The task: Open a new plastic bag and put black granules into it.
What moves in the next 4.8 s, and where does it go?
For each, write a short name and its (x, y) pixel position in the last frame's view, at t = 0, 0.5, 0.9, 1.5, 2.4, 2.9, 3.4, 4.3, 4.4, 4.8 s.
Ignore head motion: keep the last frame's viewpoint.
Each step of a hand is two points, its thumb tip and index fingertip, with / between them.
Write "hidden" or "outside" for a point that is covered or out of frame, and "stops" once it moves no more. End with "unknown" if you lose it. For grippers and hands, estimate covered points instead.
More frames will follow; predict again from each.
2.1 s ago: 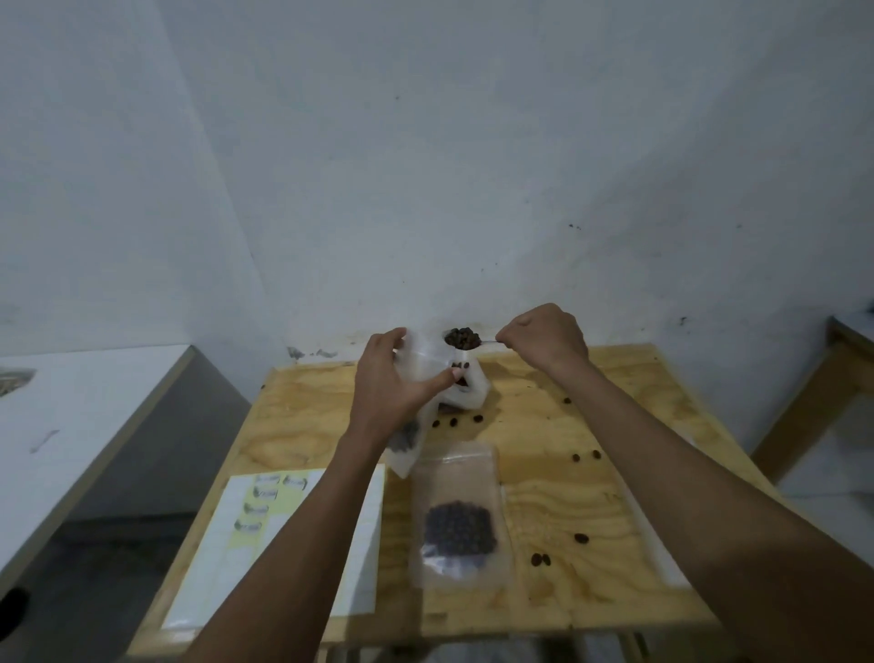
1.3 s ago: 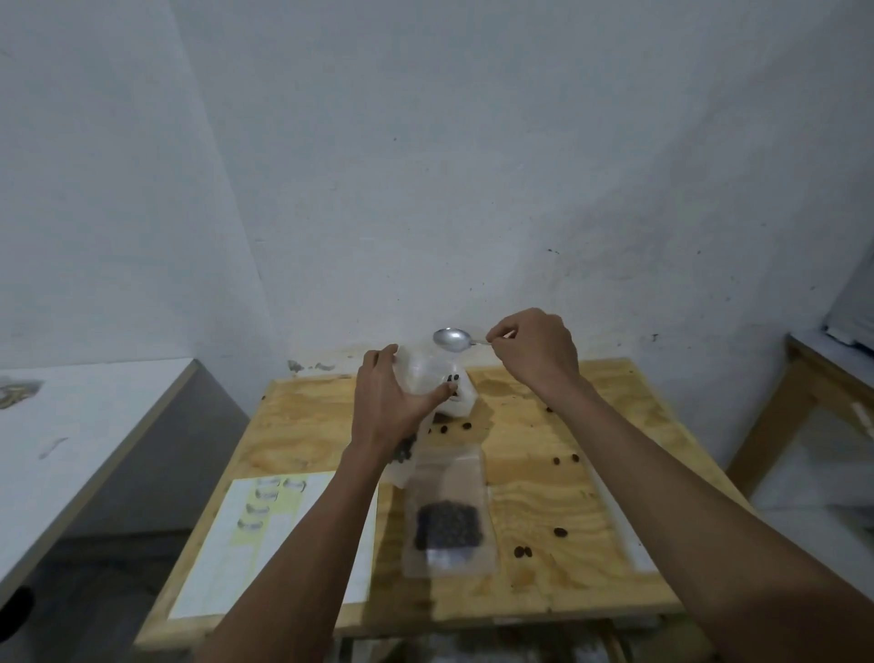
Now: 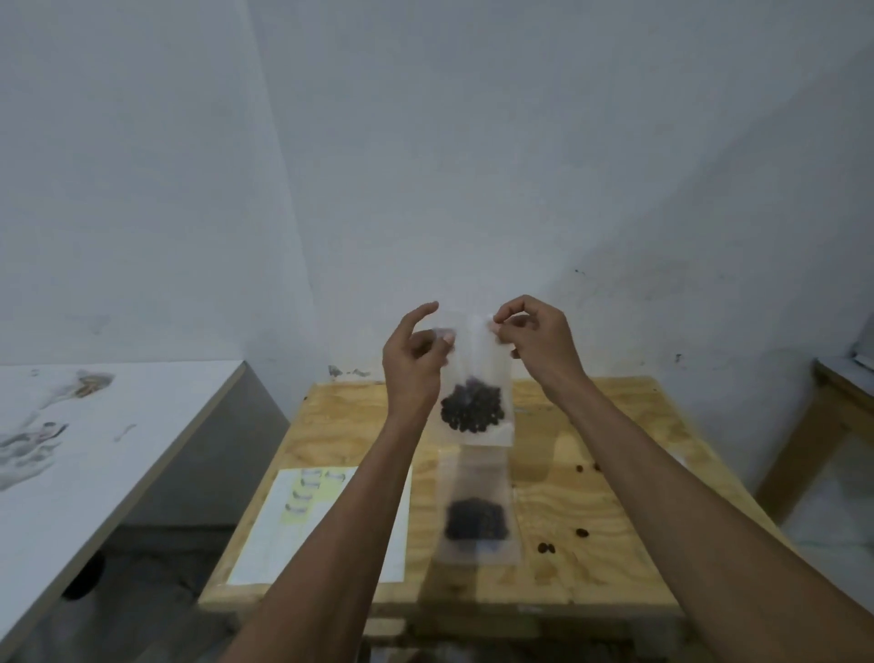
translucent zip bag: (472, 383) (480, 384) (474, 388) (466, 407) (476, 508) stops
translucent zip bag: (647, 476) (647, 476) (647, 476) (647, 476) (647, 476) (647, 476) (802, 528) (636, 431) (582, 426) (470, 417)
left hand: (449, 335)/(438, 309) (466, 331)/(465, 321) (467, 342)/(458, 334) (443, 353)/(454, 339) (460, 469)/(449, 453) (613, 453)/(595, 448) (627, 469)/(627, 461) (542, 363)/(522, 344) (537, 348)/(518, 340) (472, 367)/(477, 357)
right hand: (496, 328)/(499, 326) (481, 321)/(484, 316) (479, 338)/(480, 330) (495, 351)/(487, 332) (478, 476)/(474, 461) (668, 451)/(677, 439) (695, 472)/(700, 460) (593, 371)/(598, 378) (556, 371)/(564, 375) (482, 376)/(491, 358)

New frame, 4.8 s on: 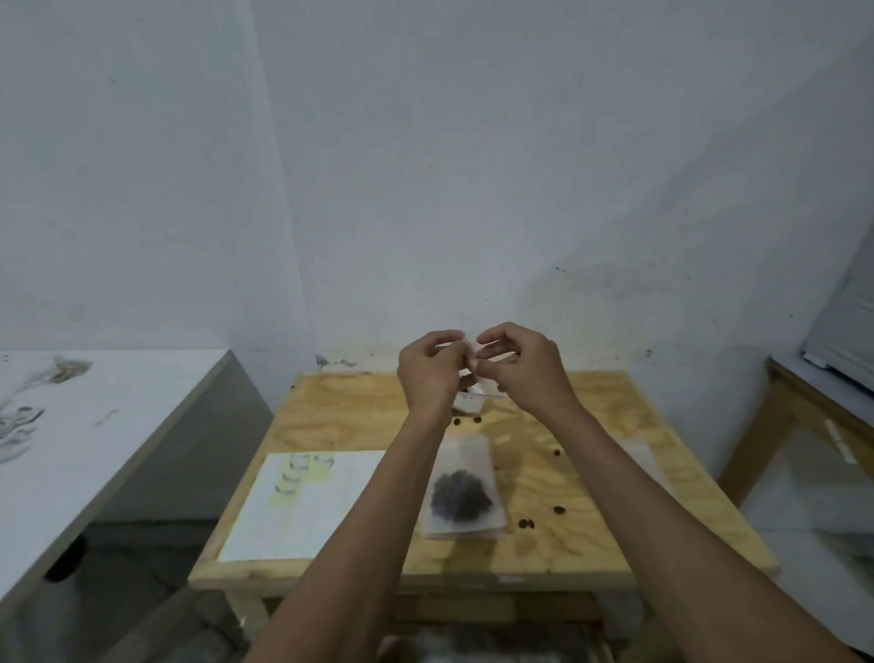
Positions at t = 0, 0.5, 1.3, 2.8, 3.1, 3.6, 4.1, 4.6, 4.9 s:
metal spoon: (486, 395) (486, 395) (486, 395) (486, 395) (486, 395) (486, 395) (457, 391) (469, 376) (468, 371)
translucent zip bag: (468, 377) (479, 371) (481, 382) (477, 341) (465, 350) (432, 367) (433, 352) stops
left hand: (460, 353)/(464, 344) (470, 341)/(459, 339) (468, 357)/(472, 356) (508, 386)/(461, 296) (495, 393)/(453, 323) (463, 394)/(421, 341) (455, 393)/(432, 361) (451, 363)/(433, 343) (448, 357)/(436, 343)
right hand: (470, 361)/(478, 345) (476, 349)/(485, 334) (483, 357)/(479, 353) (491, 348)/(471, 319) (492, 353)/(475, 330) (491, 379)/(491, 374) (477, 389)/(468, 386) (493, 376)/(483, 373) (490, 379)/(482, 378)

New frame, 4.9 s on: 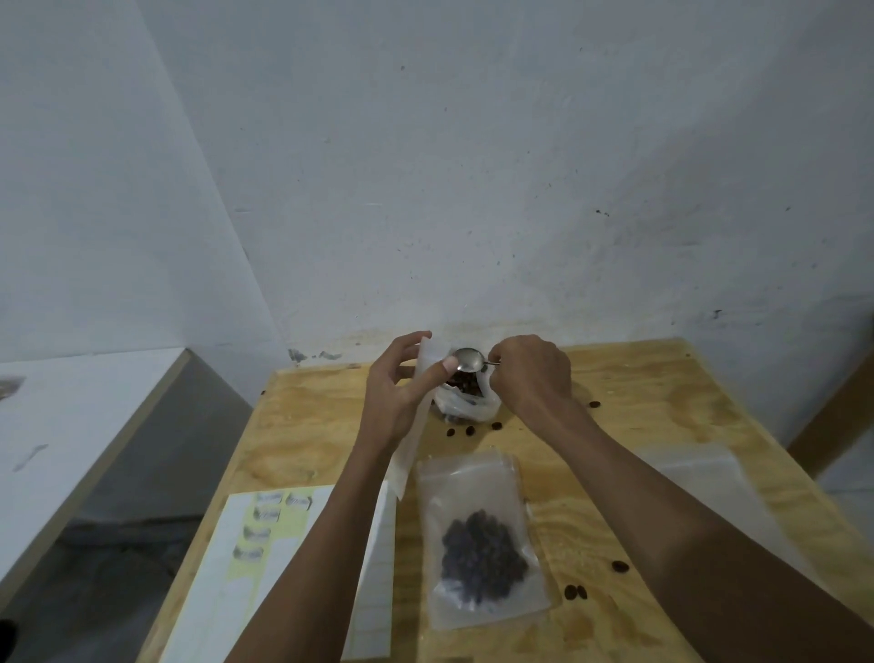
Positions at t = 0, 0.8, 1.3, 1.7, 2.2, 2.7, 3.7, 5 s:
metal spoon: (481, 362) (473, 380) (482, 348) (469, 366) (483, 380) (495, 392) (474, 373) (479, 401)
translucent zip bag: (417, 414) (417, 380) (428, 392) (436, 405) (454, 423) (436, 415) (440, 413) (430, 419)
left hand: (451, 359)/(434, 334) (428, 326)/(431, 323) (468, 398)/(431, 338) (483, 396)/(438, 344) (506, 387)/(464, 338) (486, 374)/(453, 329) (489, 404)/(448, 350) (468, 357)/(448, 337)
right hand: (511, 372)/(499, 370) (493, 382)/(493, 389) (510, 351)/(516, 361) (505, 357)/(486, 360) (512, 402)/(508, 416) (504, 390)/(509, 399) (513, 361)/(491, 364) (490, 409)/(501, 420)

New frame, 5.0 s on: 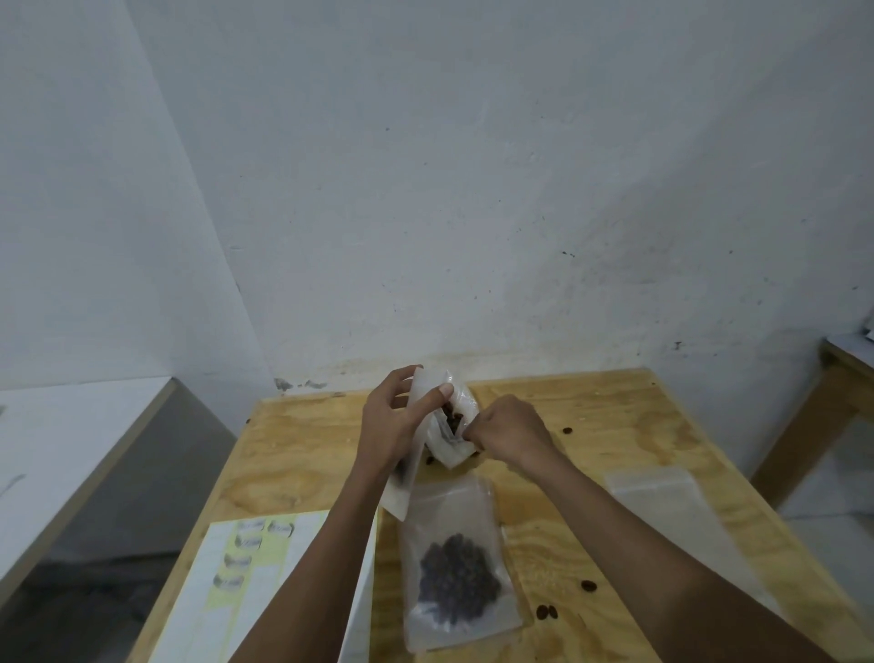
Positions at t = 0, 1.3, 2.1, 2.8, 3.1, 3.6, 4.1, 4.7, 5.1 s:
metal spoon: (457, 428) (450, 382) (459, 405) (507, 433) stops
translucent zip bag: (410, 444) (417, 436) (391, 422) (428, 422) (462, 414) (460, 432) (450, 473) (466, 527) (456, 577)
left hand: (446, 385)/(428, 366) (460, 412)/(417, 360) (434, 380)/(384, 341) (446, 363)/(399, 308) (416, 329)/(415, 303) (440, 335)/(432, 324) (420, 366)/(429, 343) (428, 454)/(425, 419) (419, 502)/(409, 476)
right hand: (468, 435)/(478, 446) (488, 371)/(466, 374) (485, 408)/(470, 407) (453, 336)/(454, 334) (465, 324)/(455, 320) (461, 329)/(455, 317) (473, 367)/(464, 344) (484, 465)/(473, 436) (459, 505)/(457, 476)

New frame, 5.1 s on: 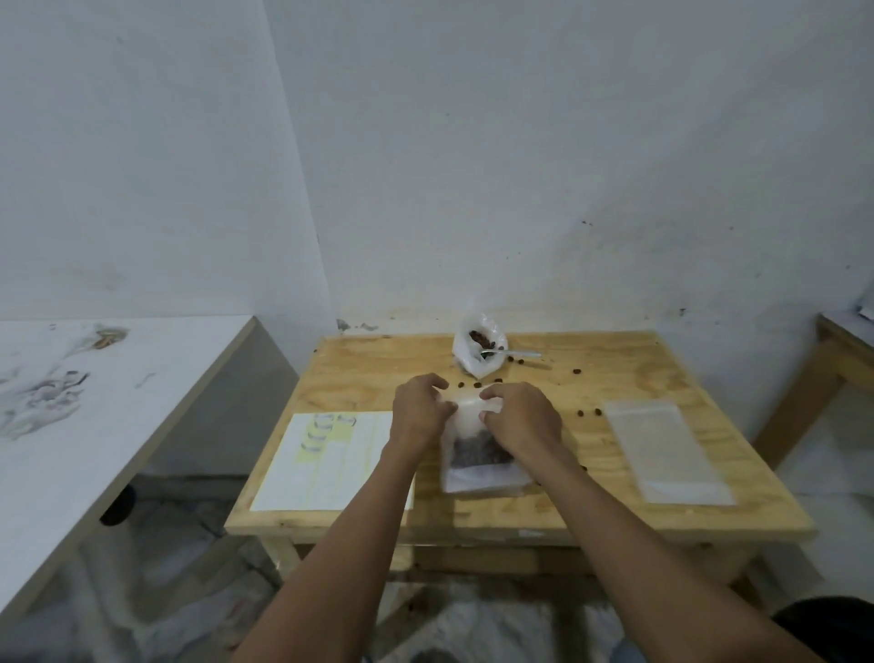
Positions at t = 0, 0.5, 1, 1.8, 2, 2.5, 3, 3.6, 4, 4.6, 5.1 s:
translucent zip bag: (665, 451) (665, 451) (648, 451) (648, 420) (643, 380) (534, 319) (515, 340) (504, 354) (498, 353) (493, 360) (497, 363)
left hand: (453, 406)/(446, 389) (564, 376)/(559, 377) (628, 417)/(622, 409) (611, 389)/(586, 376) (616, 329)/(601, 312) (515, 315)/(523, 287) (519, 319)/(501, 287) (504, 323)/(495, 308) (487, 333)/(497, 317) (486, 341)/(490, 312) (486, 348)/(491, 315)
right hand: (485, 407)/(484, 389) (588, 374)/(584, 370) (696, 431)/(688, 426) (693, 397)/(695, 368) (669, 359)/(657, 329) (563, 321)/(549, 312) (516, 301)/(528, 298) (506, 310)/(508, 302) (519, 324)/(502, 308) (506, 333)/(493, 318) (513, 348)/(500, 323)

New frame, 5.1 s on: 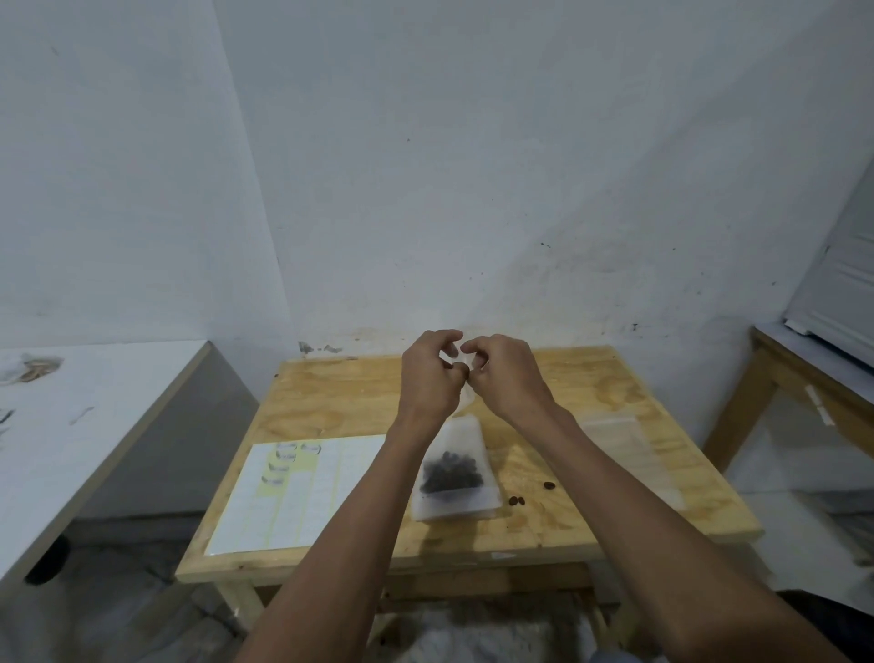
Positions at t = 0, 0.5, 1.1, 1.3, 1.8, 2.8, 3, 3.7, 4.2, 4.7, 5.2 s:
metal spoon: (486, 371) (486, 371) (486, 371) (486, 371) (486, 371) (486, 371) (486, 371) (454, 367) (468, 344) (465, 364) (467, 350)
translucent zip bag: (464, 383) (463, 371) (461, 372) (464, 361) (448, 356) (432, 352) (410, 357) (414, 379) (419, 376) (426, 364) (425, 362)
left hand: (453, 369)/(457, 336) (454, 346)/(460, 315) (453, 349)/(463, 323) (454, 341)/(468, 316) (443, 325)/(459, 292) (465, 339)/(430, 294) (441, 334)/(411, 297) (448, 369)/(424, 327) (452, 358)/(432, 328) (454, 333)/(445, 317) (452, 362)/(433, 323)
right hand: (479, 368)/(466, 344) (478, 342)/(465, 320) (492, 336)/(472, 320) (498, 334)/(473, 310) (474, 319)/(456, 301) (460, 306)/(448, 297) (477, 317)/(474, 313) (465, 368)/(452, 368) (492, 359)/(481, 356) (470, 362)/(471, 369) (488, 361)/(490, 367)

